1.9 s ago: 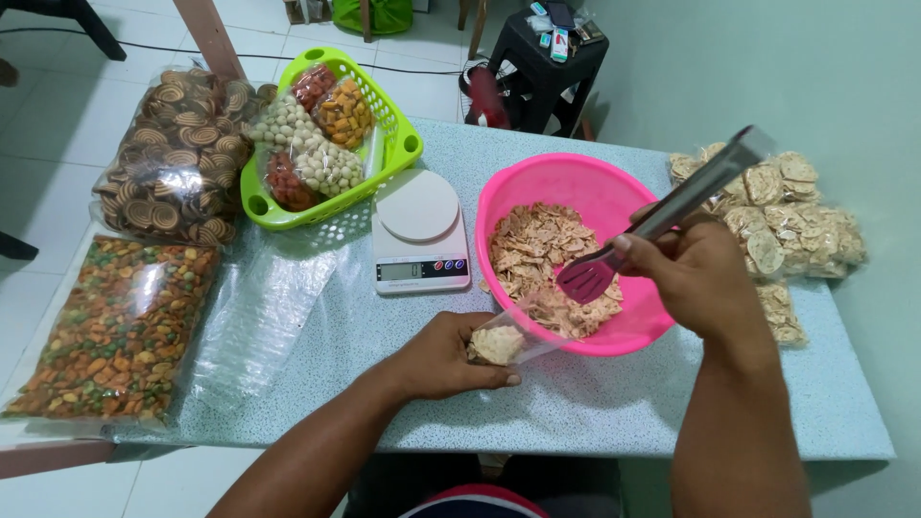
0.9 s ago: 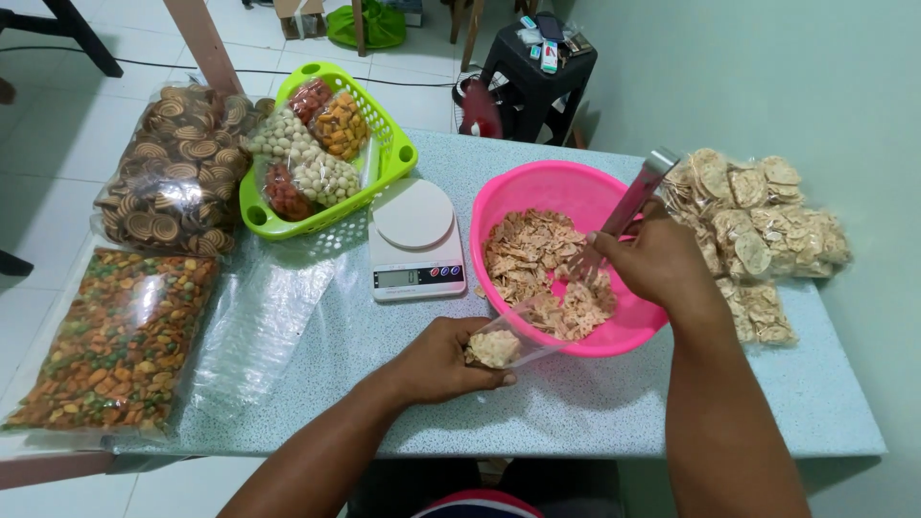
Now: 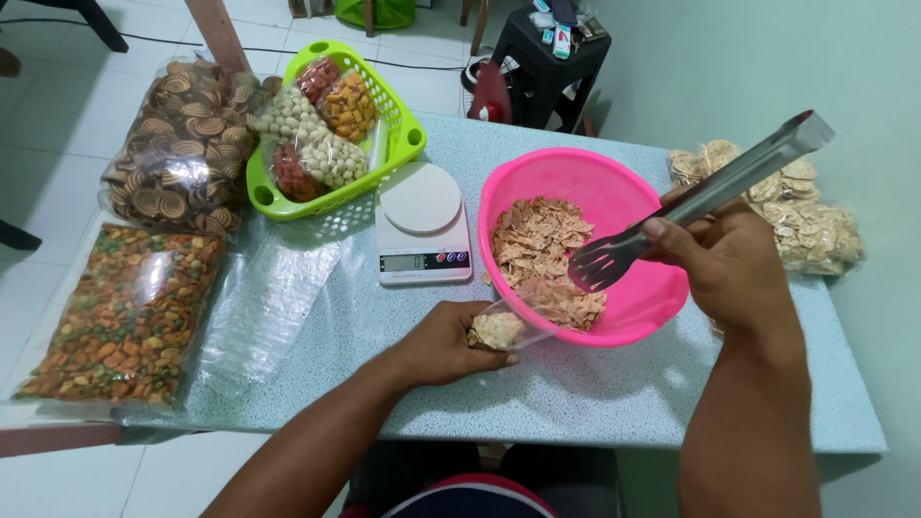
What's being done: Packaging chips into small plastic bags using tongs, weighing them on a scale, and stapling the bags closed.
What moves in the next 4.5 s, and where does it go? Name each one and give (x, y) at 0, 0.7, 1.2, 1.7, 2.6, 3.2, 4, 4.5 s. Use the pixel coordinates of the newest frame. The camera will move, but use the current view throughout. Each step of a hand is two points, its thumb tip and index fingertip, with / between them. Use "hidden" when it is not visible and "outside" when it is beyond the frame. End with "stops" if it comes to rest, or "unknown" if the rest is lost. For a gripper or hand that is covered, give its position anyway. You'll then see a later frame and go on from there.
metal tongs: (698, 201) (731, 206) (653, 210) (594, 228) (738, 198) (693, 228) (710, 214) (749, 215)
right hand: (652, 226)/(663, 204) (681, 230)/(687, 192) (613, 234)/(639, 215) (566, 266)/(578, 247) (668, 226)/(679, 195) (634, 247)/(643, 234) (650, 243)/(658, 224) (689, 241)/(701, 211)

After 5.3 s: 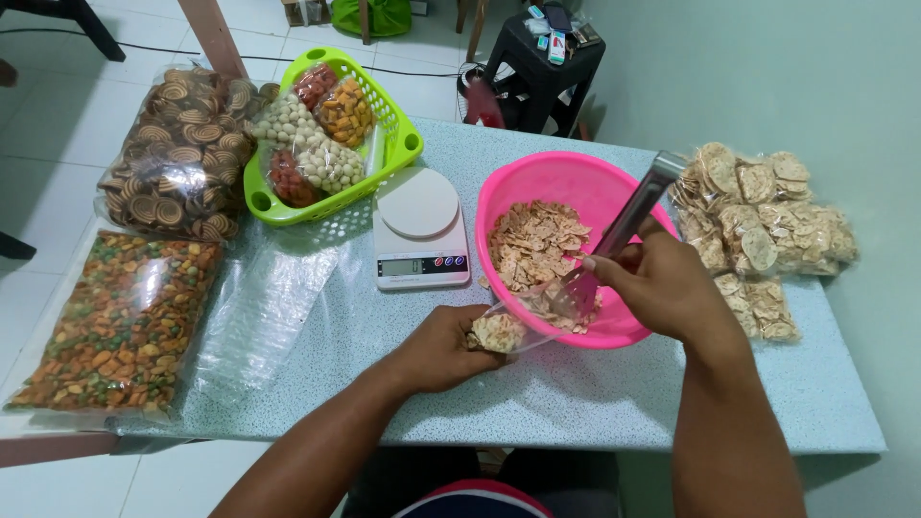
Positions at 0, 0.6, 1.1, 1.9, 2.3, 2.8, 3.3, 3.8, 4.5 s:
metal tongs: (623, 230) (741, 209) (730, 231) (646, 228) (609, 238) (740, 215) (729, 228) (719, 263) (716, 329)
right hand: (587, 266)/(610, 243) (670, 244)/(666, 224) (671, 257)/(665, 235) (600, 258)/(632, 234) (572, 274)/(594, 256) (664, 248)/(673, 224) (652, 271)/(666, 224) (642, 276)/(665, 252) (642, 328)/(695, 301)

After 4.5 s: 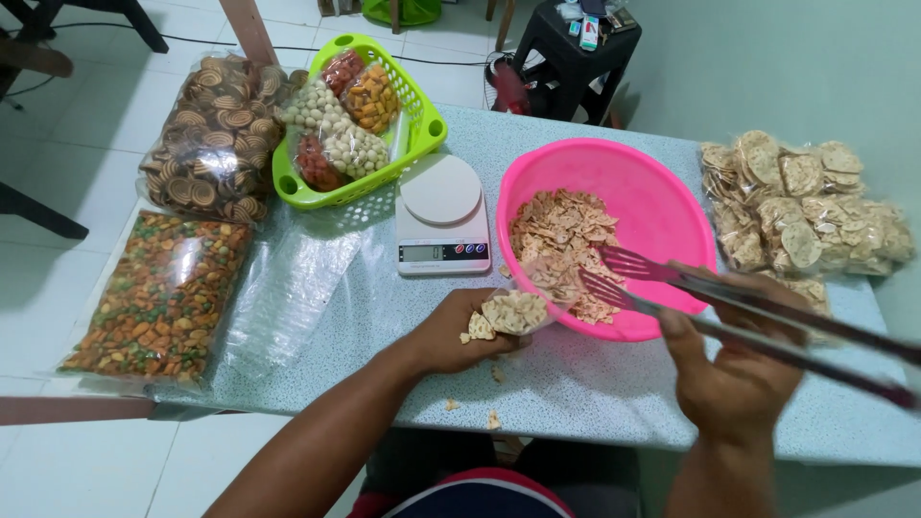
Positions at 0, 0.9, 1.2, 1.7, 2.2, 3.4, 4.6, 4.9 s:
metal tongs: (748, 324) (561, 418) (566, 414) (666, 400) (746, 253) (633, 364) (556, 276) (527, 283)
left hand: (523, 350)/(532, 315) (514, 340)/(532, 314) (518, 344)/(531, 318) (519, 346)/(529, 319) (519, 355)/(532, 317) (524, 343)/(528, 308) (512, 356)/(525, 298) (491, 367)/(497, 278)
right hand: (667, 320)/(726, 293) (533, 432)/(544, 401) (525, 420)/(543, 391) (600, 407)/(634, 372) (701, 265)/(759, 224) (549, 364)/(575, 335) (558, 316)/(557, 290) (548, 317)/(566, 308)

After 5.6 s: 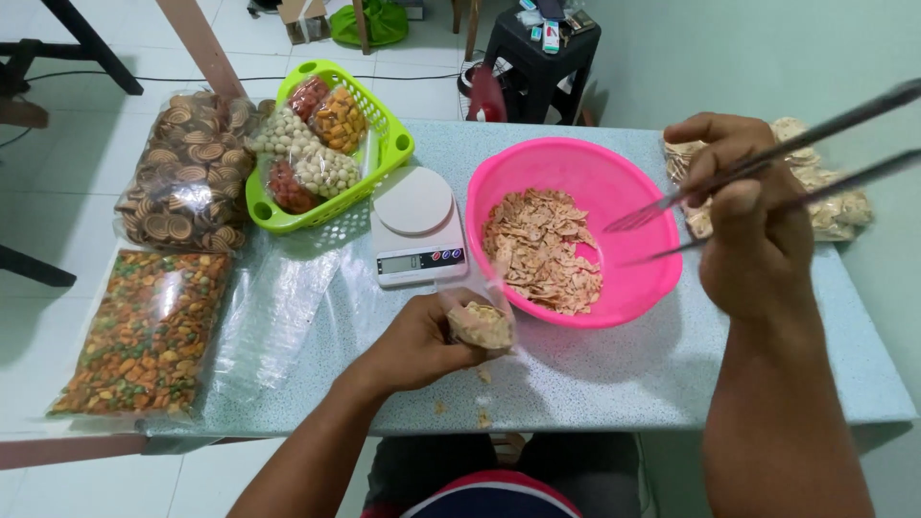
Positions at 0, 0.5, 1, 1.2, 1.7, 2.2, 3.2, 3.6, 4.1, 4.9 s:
metal tongs: (763, 184) (614, 237) (592, 234) (601, 232) (713, 208) (685, 182) (700, 199) (650, 184) (604, 207) (677, 185)
small clear plastic bag of chips: (482, 322) (452, 299) (469, 313) (473, 315) (484, 316) (483, 315) (481, 307) (480, 311) (477, 305) (484, 308)
left hand: (500, 353)/(502, 324) (478, 325)/(475, 302) (485, 337)/(482, 318) (488, 341)/(488, 318) (488, 339)/(488, 309) (487, 339)/(487, 309) (483, 332)/(484, 304) (482, 332)/(482, 307) (481, 325)/(482, 301) (484, 333)/(483, 307)
right hand: (661, 214)/(634, 218) (587, 254)/(599, 238) (565, 268)/(568, 224) (569, 266)/(572, 230) (669, 237)/(692, 189) (628, 223)/(645, 161) (681, 211)/(712, 164) (566, 259)/(580, 217) (563, 233)/(587, 205) (632, 225)/(658, 153)

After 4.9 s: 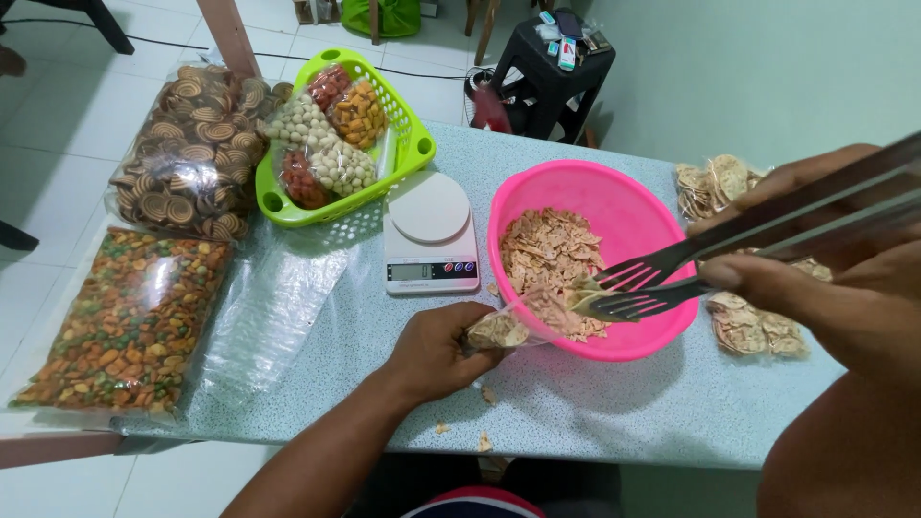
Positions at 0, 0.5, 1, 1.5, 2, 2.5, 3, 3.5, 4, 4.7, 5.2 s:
metal tongs: (755, 237) (736, 237) (752, 376) (744, 403) (736, 401) (729, 397) (722, 401) (722, 402) (730, 420) (634, 462) (698, 468)
small clear plastic bag of chips: (504, 327) (499, 316) (475, 305) (489, 300) (458, 219) (452, 211) (447, 212) (447, 212) (464, 273) (585, 417) (558, 389)
left hand: (503, 354)/(503, 326) (501, 348)/(501, 322) (498, 325)/(496, 279) (496, 274)/(491, 275) (423, 161)/(434, 183) (408, 214)/(402, 225) (385, 221)/(361, 236) (393, 226)/(374, 259) (452, 224)/(455, 231) (603, 410)/(569, 328) (587, 434)/(589, 404)
right hand: (700, 271)/(737, 201) (718, 270)/(764, 188) (773, 388)/(758, 354) (770, 413)/(740, 379) (747, 408)/(731, 376) (745, 407)/(723, 373) (751, 409)/(724, 373) (754, 409)/(721, 375) (747, 431)/(725, 390) (589, 494)/(586, 460) (660, 510)/(659, 458)

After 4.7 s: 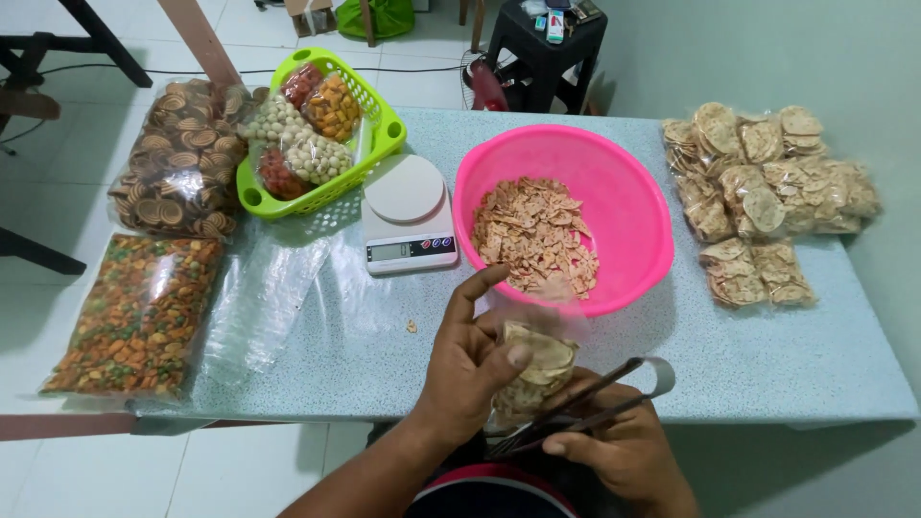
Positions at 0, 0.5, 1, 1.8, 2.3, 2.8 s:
metal tongs: (587, 409) (648, 408) (784, 354) (755, 380) (777, 367) (737, 361)
small clear plastic bag of chips: (530, 366) (516, 345) (534, 375) (528, 363) stops
left hand: (526, 350)/(506, 279) (534, 382)/(539, 355) (528, 393)/(535, 352) (521, 385)/(527, 343) stops
right hand: (543, 441)/(542, 410) (613, 452)/(608, 401) (837, 403)/(840, 355) (748, 419)/(791, 336) (768, 398)/(795, 333) (646, 417)/(667, 328)

